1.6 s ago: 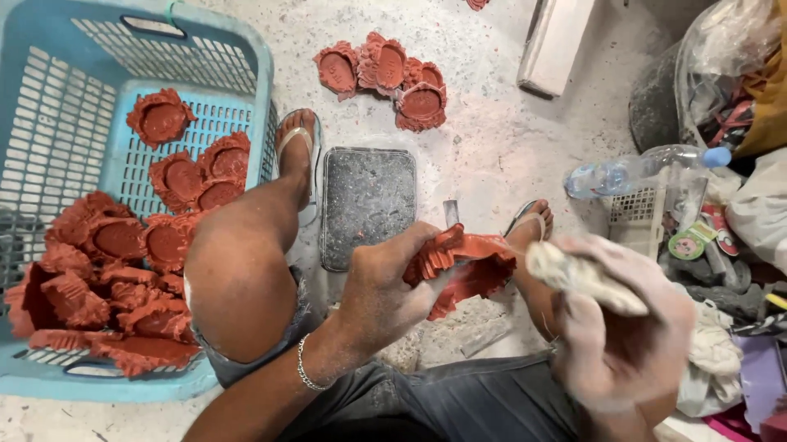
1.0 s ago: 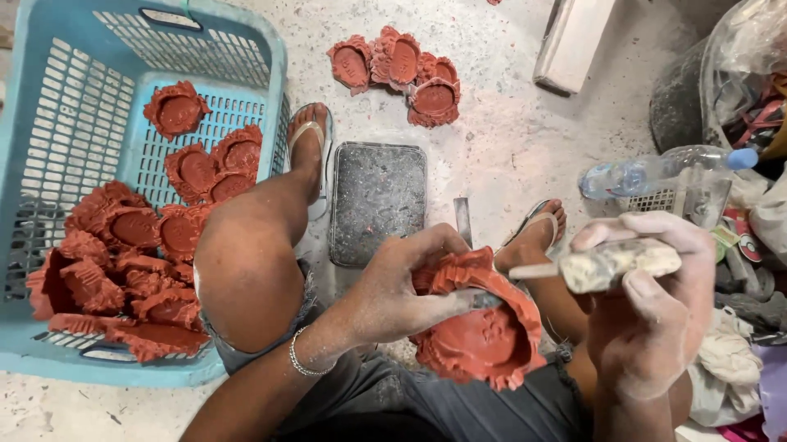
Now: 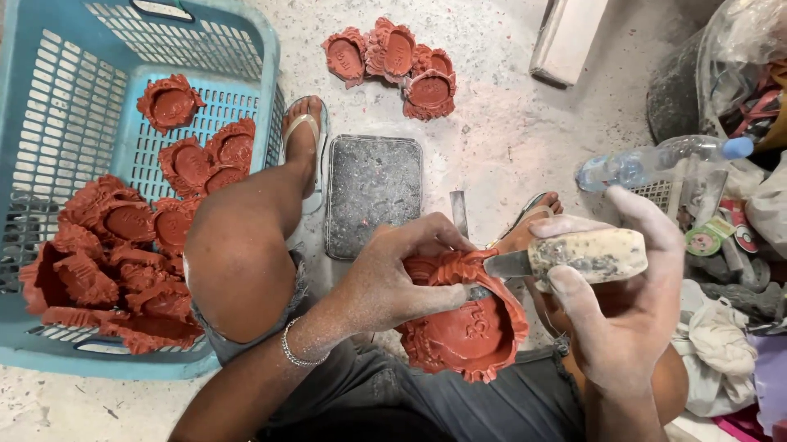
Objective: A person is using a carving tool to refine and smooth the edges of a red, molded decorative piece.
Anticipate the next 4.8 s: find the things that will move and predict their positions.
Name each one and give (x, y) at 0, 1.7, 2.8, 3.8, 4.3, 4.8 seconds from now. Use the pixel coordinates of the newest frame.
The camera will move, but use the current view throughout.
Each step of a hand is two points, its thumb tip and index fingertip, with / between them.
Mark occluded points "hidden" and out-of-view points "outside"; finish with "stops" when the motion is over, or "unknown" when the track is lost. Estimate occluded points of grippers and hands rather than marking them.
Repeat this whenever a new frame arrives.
red molded decorative dish: (462, 317) (460, 303) (460, 303) (457, 339) stops
carving knife with pale handle: (571, 258) (562, 282) (581, 287) (592, 270) (635, 263) (623, 264)
left hand: (467, 294)/(465, 258) (462, 287)/(457, 257) (457, 291)/(459, 258) (464, 310)/(455, 270) stops
right hand: (571, 271)/(617, 202) (561, 305)/(596, 301) (588, 301)/(592, 245) (627, 280)/(656, 242) (619, 273)/(649, 239) (624, 271)/(651, 240)

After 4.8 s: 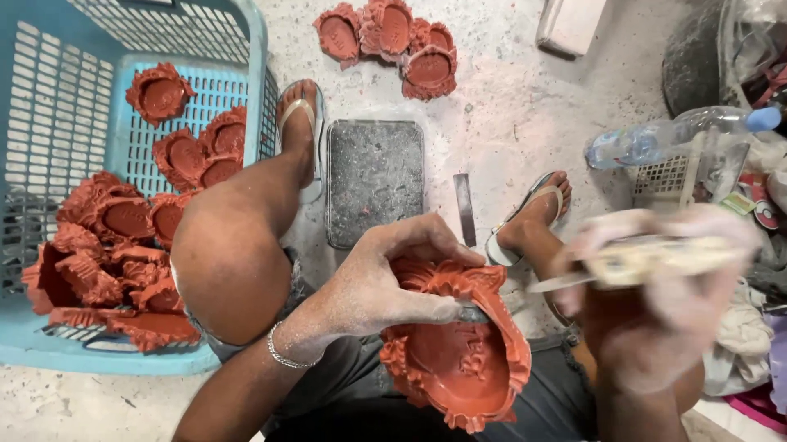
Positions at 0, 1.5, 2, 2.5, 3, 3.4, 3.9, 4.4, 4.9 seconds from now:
red molded decorative dish: (456, 343) (452, 338) (461, 318) (467, 302) (445, 329) (453, 295) (521, 163) (501, 98) (542, 21)
carving knife with pale handle: (639, 264) (607, 267) (641, 266) (556, 306) (537, 348) (526, 330) (605, 186) (622, 80) outside
left hand: (463, 315)/(452, 268) (458, 314)/(445, 270) (463, 298)/(465, 260) (478, 292)/(467, 246) (450, 325)/(414, 238) (435, 283)/(465, 226) (540, 16)/(495, 88) outside/(466, 47) outside
right hand: (640, 272)/(671, 238) (613, 275)/(646, 248) (626, 267)/(649, 236) (510, 307)/(509, 265) (485, 334)/(496, 301) (476, 308)/(498, 279) (530, 175)/(558, 129) (621, 86)/(625, 43) outside

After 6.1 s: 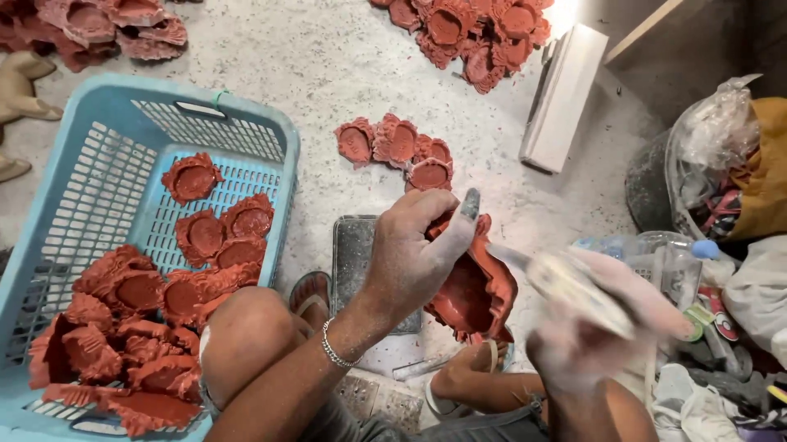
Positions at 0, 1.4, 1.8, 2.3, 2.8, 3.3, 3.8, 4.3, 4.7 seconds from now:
red molded decorative dish: (470, 277) (481, 303) (481, 310) (482, 314) (478, 313) (473, 311) (472, 308) (478, 295) (481, 300)
carving knife with pale handle: (568, 289) (615, 292) (611, 291) (609, 295) (646, 299) (620, 292) (592, 289) (645, 284) (628, 326)
left hand: (468, 207)/(450, 234) (503, 256)/(475, 258) (509, 264)/(477, 265) (513, 267)/(476, 268) (512, 268)/(474, 269) (515, 269)/(473, 265) (509, 268)/(470, 265) (489, 254)/(466, 256) (505, 256)/(473, 257)
right hand: (576, 305)/(624, 291) (634, 299)/(668, 284) (631, 300)/(664, 281) (629, 301)/(666, 286) (624, 299)/(656, 282) (616, 292)/(652, 273) (616, 294)/(644, 275) (648, 286)/(680, 272) (635, 344)/(680, 327)

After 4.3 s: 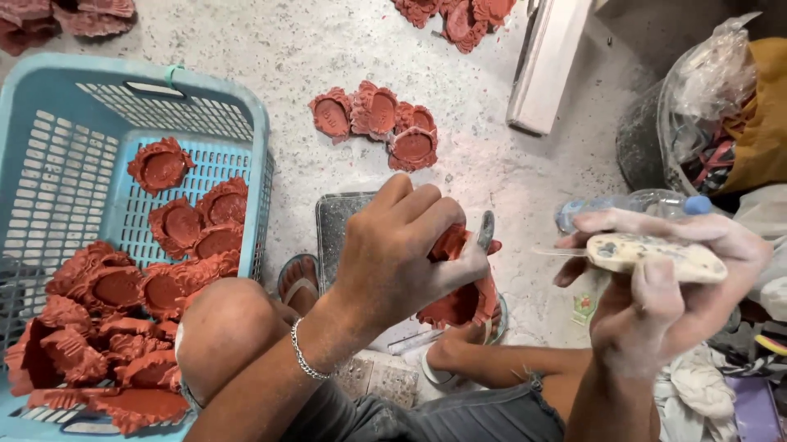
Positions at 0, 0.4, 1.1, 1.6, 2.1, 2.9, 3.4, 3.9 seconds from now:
carving knife with pale handle: (637, 257) (619, 307) (568, 274) (571, 310) (560, 319) (566, 306) (575, 314) (564, 289)
left hand: (468, 231)/(442, 236) (485, 232)/(450, 236) (466, 214)/(446, 225) (480, 218)/(443, 220) (477, 221)/(441, 222) (479, 224)/(437, 226) (482, 236)/(438, 228) (477, 231)/(436, 228)
right hand: (641, 258)/(677, 241) (627, 330)/(676, 305) (551, 295)/(600, 262) (542, 315)/(586, 294) (533, 306)/(576, 289) (556, 320)/(602, 294) (549, 302)/(588, 271) (573, 288)/(590, 256)

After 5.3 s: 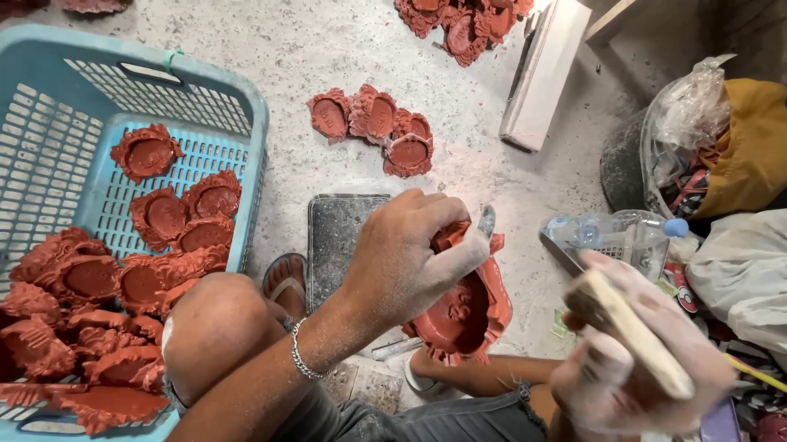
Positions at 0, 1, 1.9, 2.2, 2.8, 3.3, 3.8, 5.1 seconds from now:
red molded decorative dish: (459, 295) (462, 274) (483, 296) stops
carving knife with pale handle: (620, 322) (565, 291) (634, 302) (627, 309) (653, 310) (631, 303) (598, 296) (686, 303)
left hand: (481, 235)/(456, 242) (486, 232)/(453, 231) (498, 254)/(470, 253) (516, 262)/(475, 262) (512, 262)/(475, 261) (503, 260)/(473, 260) (508, 264)/(472, 261) (501, 257)/(476, 260)
right hand: (598, 345)/(598, 311) (579, 296)/(592, 280) (670, 291)/(668, 280) (665, 301)/(667, 287) (666, 299)/(679, 282) (671, 302)/(665, 275) (631, 282)/(637, 270) (653, 284)/(635, 261)

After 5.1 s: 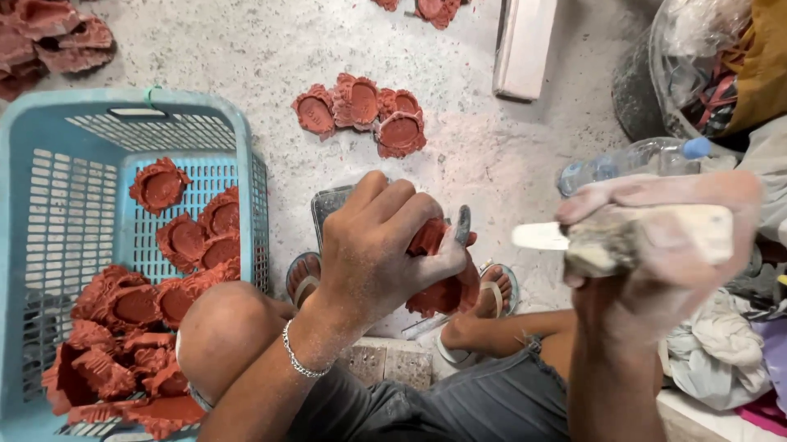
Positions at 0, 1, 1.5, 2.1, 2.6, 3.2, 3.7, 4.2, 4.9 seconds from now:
red molded decorative dish: (441, 268) (431, 267) (440, 268) (438, 270) (423, 270) (403, 226) (435, 151) (399, 190) (402, 161)
carving knife with pale handle: (627, 238) (555, 242) (590, 238) (570, 239) (585, 217) (482, 249) (502, 216) (486, 227) (469, 234)
left hand: (454, 225)/(423, 233) (446, 226)/(416, 233) (444, 223)/(417, 233) (450, 221)/(415, 230) (435, 200)/(421, 220) (451, 243)/(385, 198) (350, 187)/(361, 143) (375, 171)/(366, 151) (395, 186)/(393, 156)
right hand: (587, 224)/(575, 203) (570, 226)/(566, 217) (570, 212)/(581, 205) (551, 215)/(563, 204) (601, 189)/(584, 191) (436, 258)/(431, 216) (475, 196)/(474, 188) (461, 215)/(457, 193) (448, 215)/(456, 209)

